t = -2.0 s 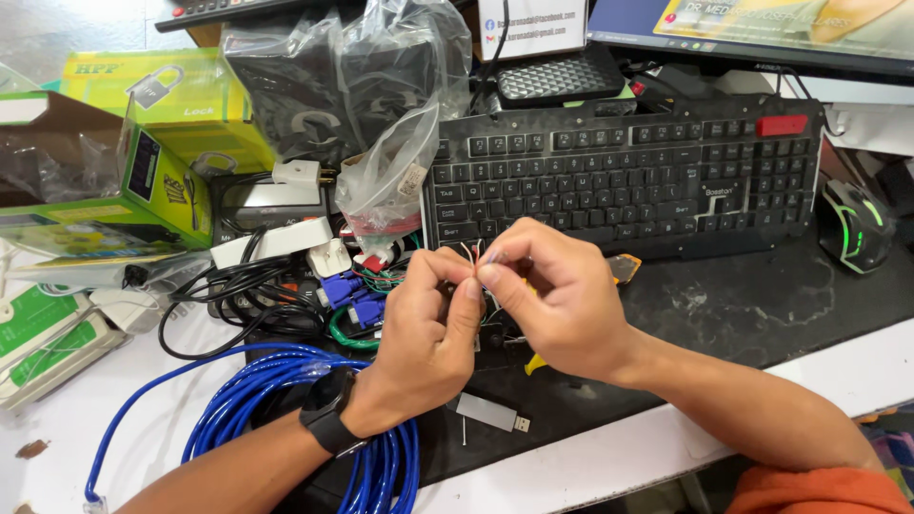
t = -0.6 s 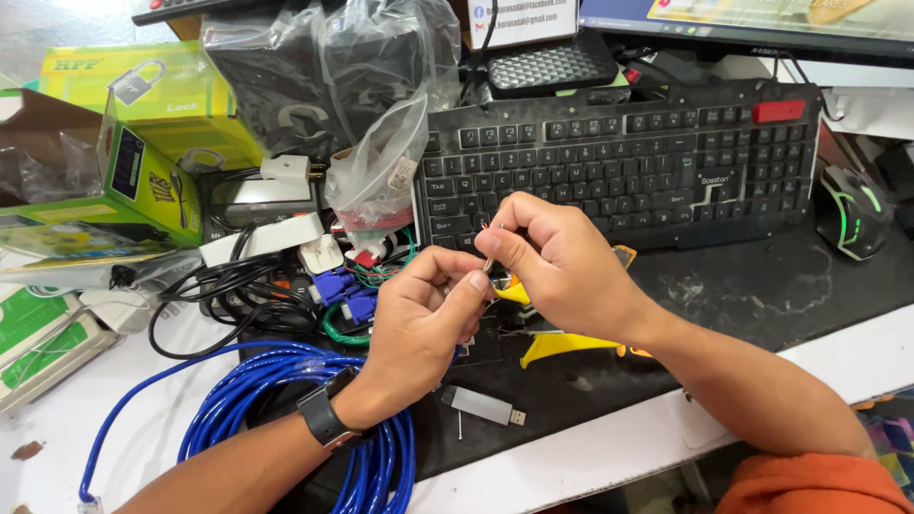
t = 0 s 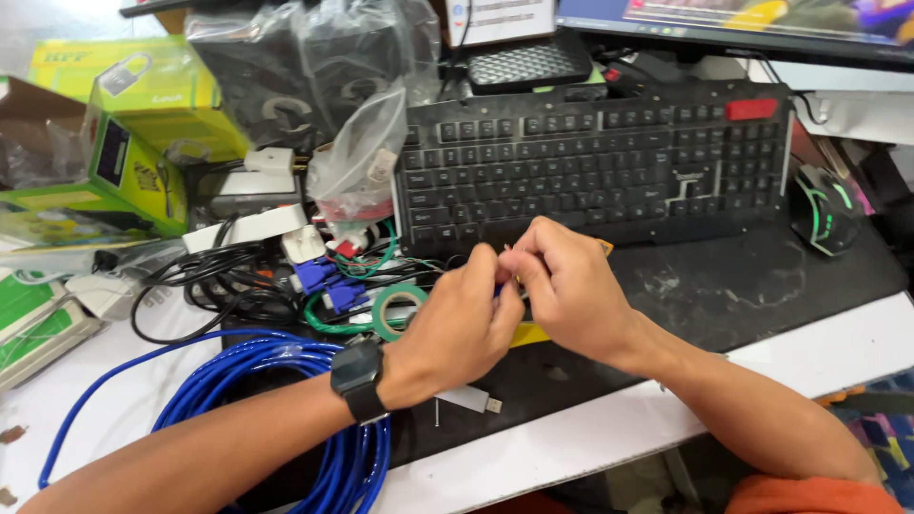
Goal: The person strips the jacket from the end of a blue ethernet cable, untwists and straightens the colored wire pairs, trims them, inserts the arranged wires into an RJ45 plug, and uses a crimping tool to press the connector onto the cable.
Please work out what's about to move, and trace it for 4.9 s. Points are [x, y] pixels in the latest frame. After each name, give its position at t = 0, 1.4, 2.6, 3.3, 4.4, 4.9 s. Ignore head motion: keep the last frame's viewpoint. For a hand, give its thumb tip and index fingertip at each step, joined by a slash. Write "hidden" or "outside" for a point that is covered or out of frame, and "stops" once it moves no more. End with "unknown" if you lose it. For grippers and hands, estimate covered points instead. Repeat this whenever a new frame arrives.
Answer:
blue ethernet cable: [271, 357] [283, 359] [290, 355] [289, 353] [283, 352] [281, 352]
left hand: [516, 285]/[496, 275] [529, 271]/[518, 276] [523, 263]/[517, 262] [520, 263]/[517, 259] [520, 266]/[513, 272] [510, 259]/[507, 266]
right hand: [510, 254]/[520, 264] [534, 254]/[536, 262] [533, 247]/[531, 260] [529, 254]/[537, 258] [531, 258]/[535, 262] [542, 271]/[522, 256]

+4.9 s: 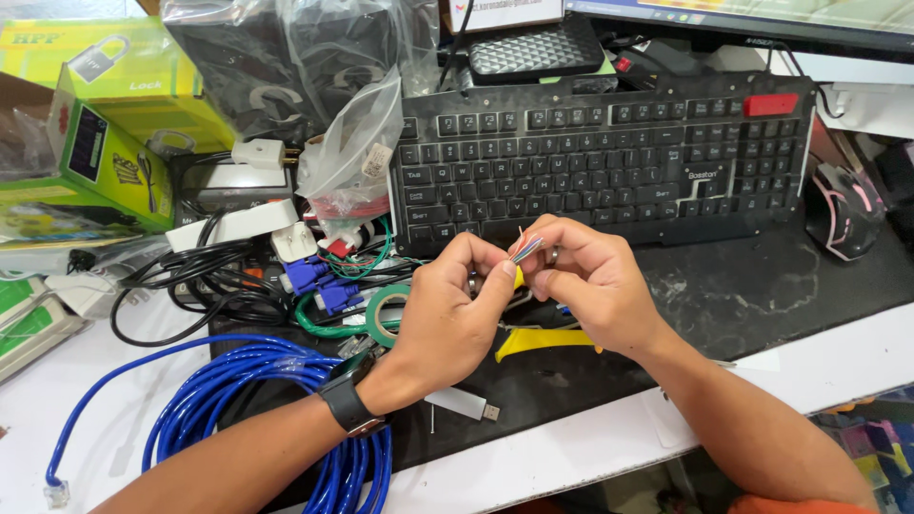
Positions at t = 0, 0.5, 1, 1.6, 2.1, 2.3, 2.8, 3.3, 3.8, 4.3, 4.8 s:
left hand: [510, 266]/[507, 272] [514, 272]/[509, 277] [510, 268]/[505, 274] [516, 272]/[501, 281] [517, 273]/[510, 276] [520, 277]/[510, 280] [520, 278]/[511, 280] [515, 277]/[508, 280] [519, 283]/[512, 282] [513, 278]/[506, 278] [513, 277]/[510, 277]
right hand: [543, 277]/[522, 261] [537, 272]/[523, 266] [533, 262]/[524, 264] [525, 247]/[534, 254] [540, 249]/[540, 260] [540, 252]/[539, 263] [540, 251]/[539, 266] [534, 266]/[531, 271] stops

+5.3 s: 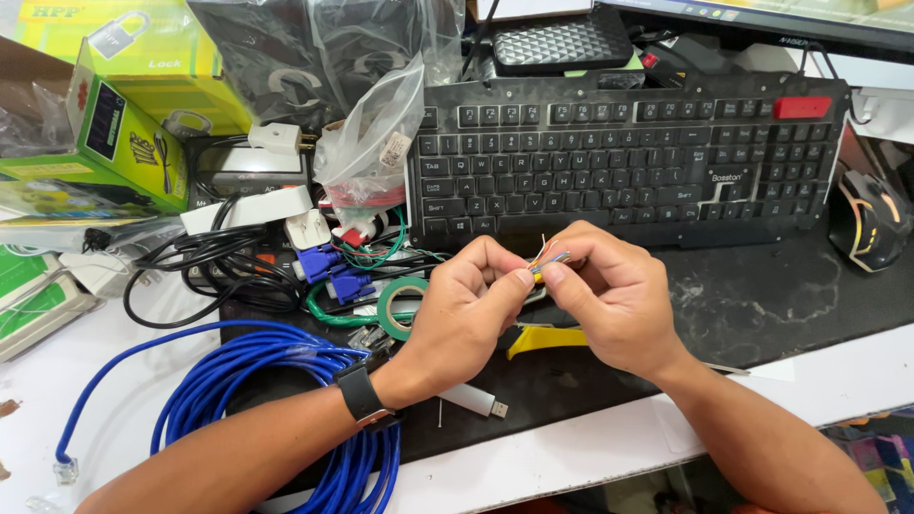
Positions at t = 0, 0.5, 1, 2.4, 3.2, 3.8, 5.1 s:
yellow-handled crimping tool: [540, 316] [540, 316] [540, 316] [530, 315] [528, 260] [587, 215] [546, 247]
left hand: [528, 277]/[526, 280] [530, 276]/[524, 276] [539, 287]/[520, 288] [513, 253]/[509, 264] [520, 278]/[510, 286] [537, 283]/[523, 290] [529, 268]/[523, 274]
right hand: [552, 271]/[545, 270] [551, 264]/[545, 262] [546, 267]/[559, 271] [542, 379]/[502, 270] [544, 319]/[543, 238] [599, 295]/[561, 216] [547, 318]/[531, 279]

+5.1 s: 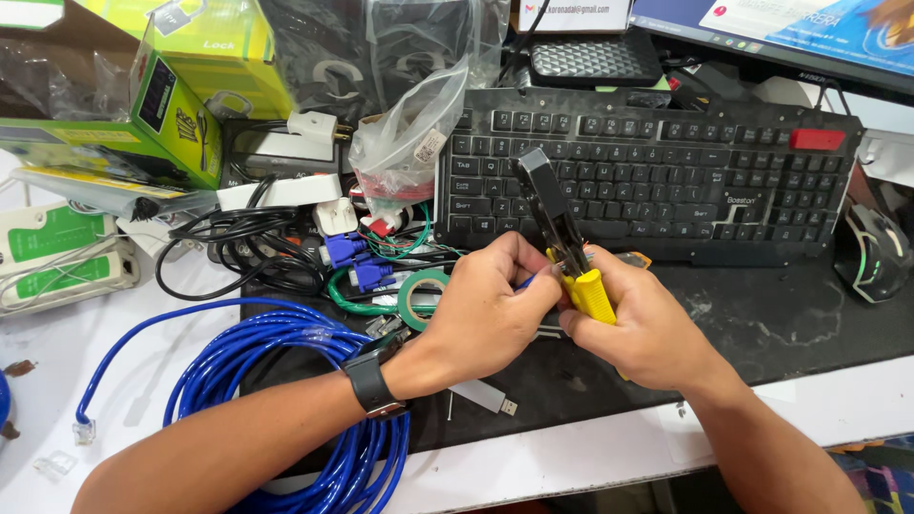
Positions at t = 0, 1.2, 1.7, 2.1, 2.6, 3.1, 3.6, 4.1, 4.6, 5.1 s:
yellow-handled crimping tool: [568, 254] [559, 250] [575, 248] [587, 253] [594, 249] [581, 255] [581, 245] [595, 273] [554, 299] [555, 298]
left hand: [554, 272]/[545, 278] [548, 269]/[543, 276] [552, 274]/[544, 279] [556, 276]/[542, 282] [559, 279]/[551, 275] [558, 281]/[540, 284] [550, 272]/[536, 274] [539, 269]/[529, 275] [526, 244]/[522, 252] [519, 236]/[513, 242]
right hand: [565, 322]/[552, 284] [562, 315]/[547, 287] [563, 314]/[546, 286] [566, 311]/[550, 282] [569, 303]/[554, 273] [566, 303]/[551, 276] [551, 293]/[542, 265] [596, 337]/[606, 250] [531, 333]/[520, 286] [460, 378]/[422, 372]

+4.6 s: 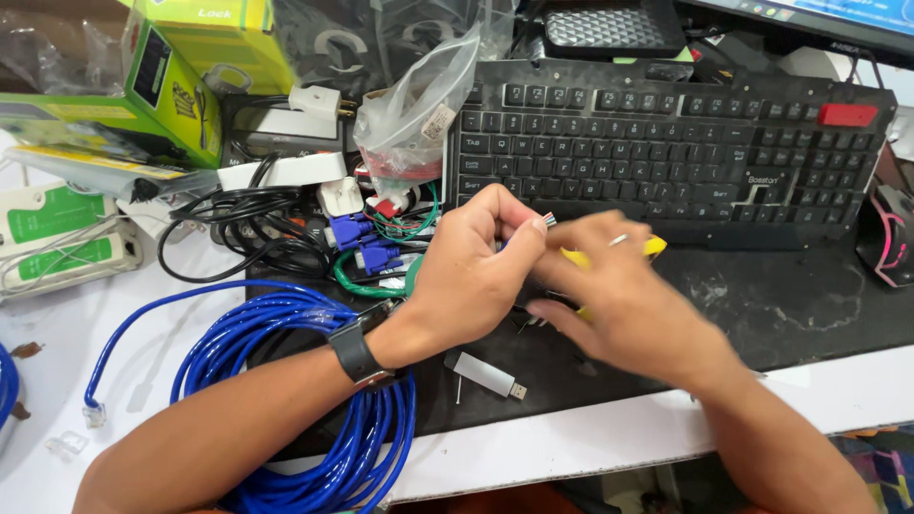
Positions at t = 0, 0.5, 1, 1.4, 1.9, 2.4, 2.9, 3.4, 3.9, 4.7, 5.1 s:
clear RJ45 plug: hidden hidden hidden [575, 230] [604, 220] [592, 239] [587, 237] [574, 250] [579, 265] [578, 283] [571, 281]
left hand: [541, 224]/[535, 232] [534, 216]/[526, 222] [535, 216]/[527, 222] [542, 232]/[534, 237] [550, 244]/[538, 251] [553, 250]/[543, 256] [557, 256]/[544, 261] [560, 260]/[547, 262] [566, 270]/[545, 245] [569, 292]/[542, 263] [549, 284]/[541, 263]
right hand: [543, 316]/[533, 268] [471, 361]/[431, 355] [513, 344]/[480, 338] [574, 242]/[563, 217] [607, 226]/[590, 203] [613, 234]/[602, 219] [611, 233]/[593, 220] [599, 247]/[584, 235] [607, 256]/[589, 246] [603, 275]/[588, 264] [595, 278]/[577, 264]

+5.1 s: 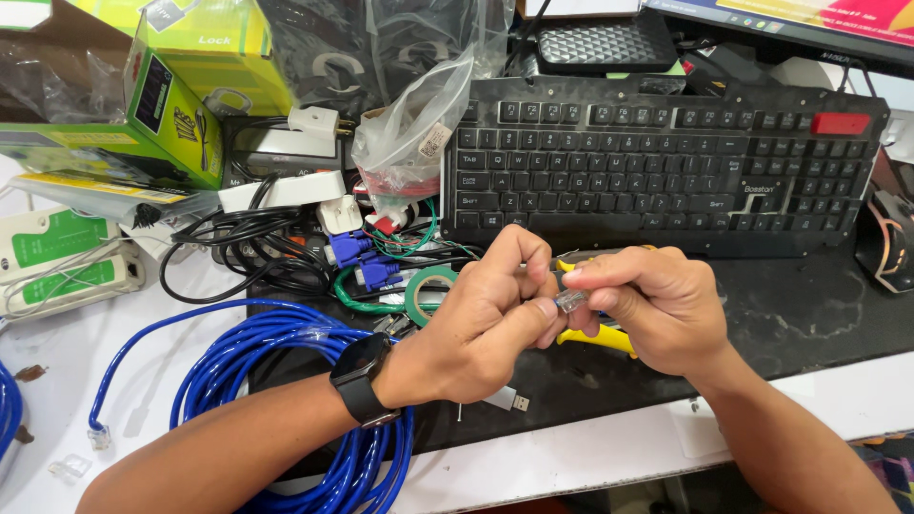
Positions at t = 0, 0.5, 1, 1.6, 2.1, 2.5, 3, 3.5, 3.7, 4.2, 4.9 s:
blue ethernet cable: [296, 330] [297, 329] [296, 331] [297, 332] [298, 330] [298, 330] [294, 331] [289, 336] [287, 337] [255, 374] [408, 415]
clear RJ45 plug: [570, 300] [579, 292] [582, 284] [580, 288] [579, 284] [578, 279] [572, 275] [537, 218] [513, 197] [464, 190] [512, 203]
left hand: [547, 304]/[539, 283] [560, 298]/[557, 270] [569, 289]/[555, 316] [568, 293]/[562, 312] [562, 294]/[551, 316] [559, 288]/[551, 318] [553, 256]/[575, 266] [524, 225]/[538, 241] [499, 204]/[523, 215] [449, 196]/[473, 206] [509, 220]/[533, 207]
right hand: [594, 296]/[575, 282] [604, 279]/[580, 272] [606, 272]/[584, 263] [598, 276]/[580, 265] [598, 274]/[578, 263] [599, 270]/[577, 257] [591, 269]/[569, 255] [552, 268]/[561, 244] [507, 287]/[526, 276] [464, 290]/[485, 271] [545, 272]/[523, 266]

